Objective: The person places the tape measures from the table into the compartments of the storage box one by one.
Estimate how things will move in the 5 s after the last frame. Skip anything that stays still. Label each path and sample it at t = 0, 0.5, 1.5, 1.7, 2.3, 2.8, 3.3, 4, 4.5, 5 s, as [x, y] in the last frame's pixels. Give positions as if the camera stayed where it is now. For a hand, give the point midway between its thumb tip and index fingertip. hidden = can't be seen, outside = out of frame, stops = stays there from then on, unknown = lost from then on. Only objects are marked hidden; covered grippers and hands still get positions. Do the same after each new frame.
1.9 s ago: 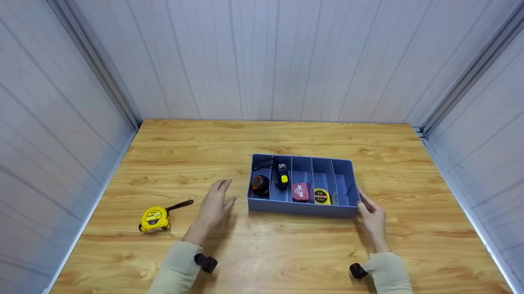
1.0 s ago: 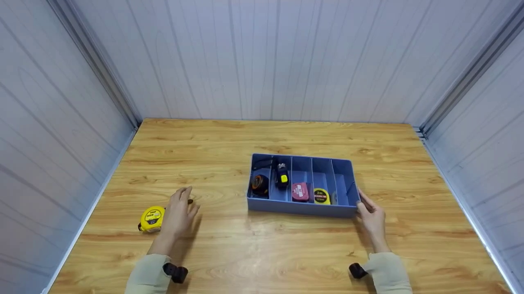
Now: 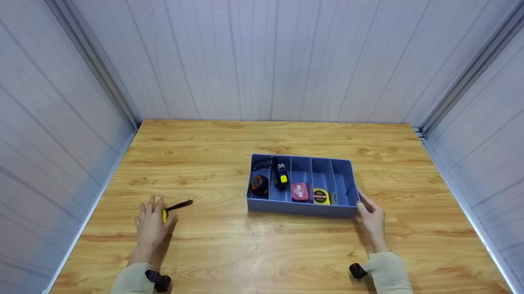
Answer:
large yellow tape measure with black strap: [156, 217] [156, 217] [156, 216] [156, 216] [162, 210] [173, 204] [184, 201] [202, 198] [217, 195] [230, 191]
left hand: [168, 204] [165, 208] [162, 210] [161, 210] [167, 204] [177, 198] [187, 193] [207, 189] [222, 186] [234, 184]

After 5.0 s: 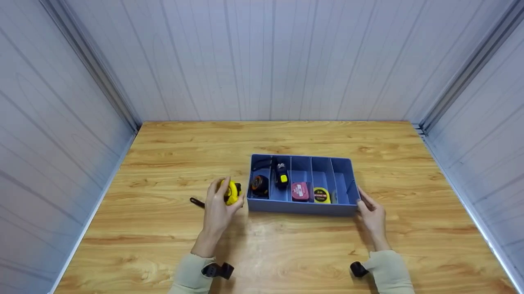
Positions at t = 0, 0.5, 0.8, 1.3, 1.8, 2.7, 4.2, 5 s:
large yellow tape measure with black strap: [229, 192] [242, 188] [251, 187] [263, 185] [276, 185] [298, 185] [335, 179] [350, 179]
left hand: [234, 184] [246, 179] [254, 178] [267, 177] [281, 177] [304, 177] [342, 174] [357, 174]

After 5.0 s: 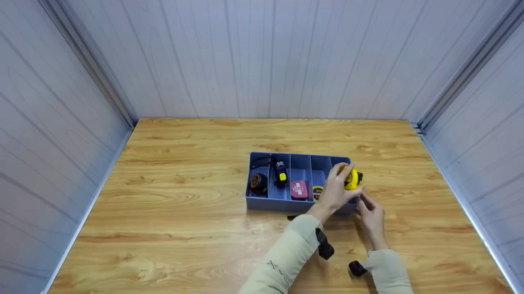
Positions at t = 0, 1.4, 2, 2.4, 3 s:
large yellow tape measure with black strap: [350, 178] [352, 184] [351, 183] [352, 187] [349, 191]
left hand: [357, 173] [358, 181] [358, 180] [359, 187] [351, 190]

